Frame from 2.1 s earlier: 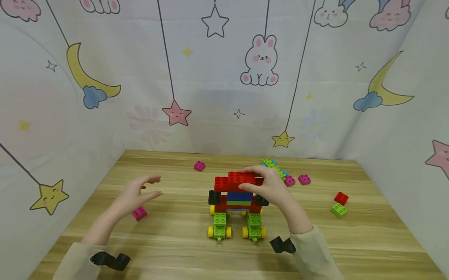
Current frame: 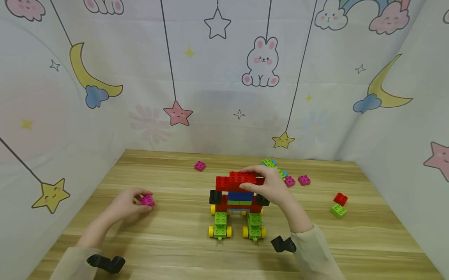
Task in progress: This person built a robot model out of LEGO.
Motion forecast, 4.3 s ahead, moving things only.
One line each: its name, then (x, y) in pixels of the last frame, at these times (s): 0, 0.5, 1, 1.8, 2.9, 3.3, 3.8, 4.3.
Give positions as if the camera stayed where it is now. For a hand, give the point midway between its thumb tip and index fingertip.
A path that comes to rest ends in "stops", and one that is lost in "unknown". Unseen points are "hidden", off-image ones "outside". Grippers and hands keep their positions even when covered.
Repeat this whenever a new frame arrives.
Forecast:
pink square LEGO brick: (147, 201) (168, 183) (188, 170) (211, 173) (215, 177) stops
left hand: (150, 200) (171, 181) (191, 169) (212, 173) (216, 178) stops

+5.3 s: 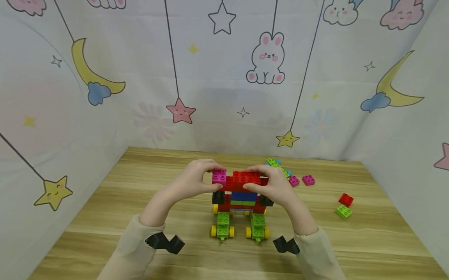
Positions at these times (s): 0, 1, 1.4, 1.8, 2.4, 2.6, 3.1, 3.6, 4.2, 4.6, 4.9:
left hand: (221, 178) (222, 177) (222, 177) (222, 175) (201, 161) (197, 159) (195, 159) (197, 160) (201, 160) stops
right hand: (240, 177) (240, 177) (240, 177) (239, 177) (223, 174) (219, 175) stops

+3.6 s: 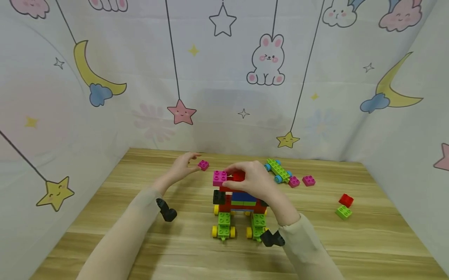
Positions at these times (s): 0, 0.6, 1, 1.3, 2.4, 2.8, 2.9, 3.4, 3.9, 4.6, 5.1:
pink square LEGO brick: (203, 165) (203, 165) (203, 165) (204, 165) (198, 166) (201, 162) (203, 161) (205, 164) (212, 168) (213, 171) (213, 172)
left hand: (198, 160) (201, 161) (202, 162) (202, 162) (199, 166) (201, 162) (203, 161) (206, 163) (212, 168) (214, 172) (215, 172)

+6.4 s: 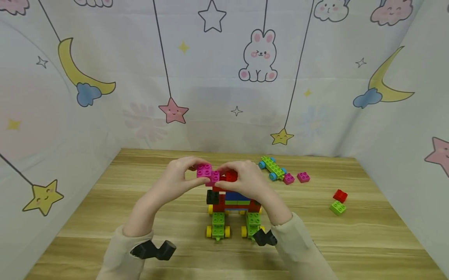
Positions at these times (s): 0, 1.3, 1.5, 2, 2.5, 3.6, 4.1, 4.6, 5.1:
left hand: (206, 172) (207, 172) (207, 172) (207, 173) (207, 174) (209, 174) (210, 174) (209, 173) (220, 166)
right hand: (212, 177) (212, 176) (212, 176) (212, 176) (212, 176) (212, 176) (212, 176) (212, 176) (235, 158)

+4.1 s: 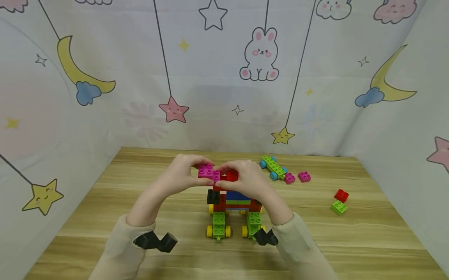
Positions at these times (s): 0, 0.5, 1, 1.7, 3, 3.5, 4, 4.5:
left hand: (210, 174) (210, 173) (221, 166) (247, 173) stops
right hand: (212, 176) (213, 175) (236, 157) (280, 157) (282, 175) (284, 177) (285, 180) (286, 182)

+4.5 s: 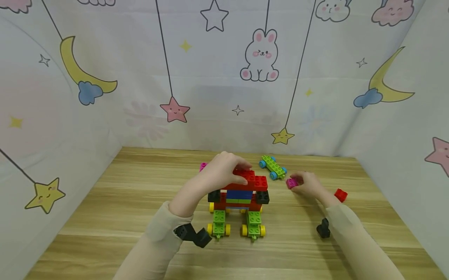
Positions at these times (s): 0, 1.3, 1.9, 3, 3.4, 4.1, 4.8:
pink square LEGO brick: (293, 183) (282, 170) (273, 177) (269, 178) stops
right hand: (285, 182) (275, 170) (264, 178) (259, 177) (259, 178) (259, 178) (267, 169)

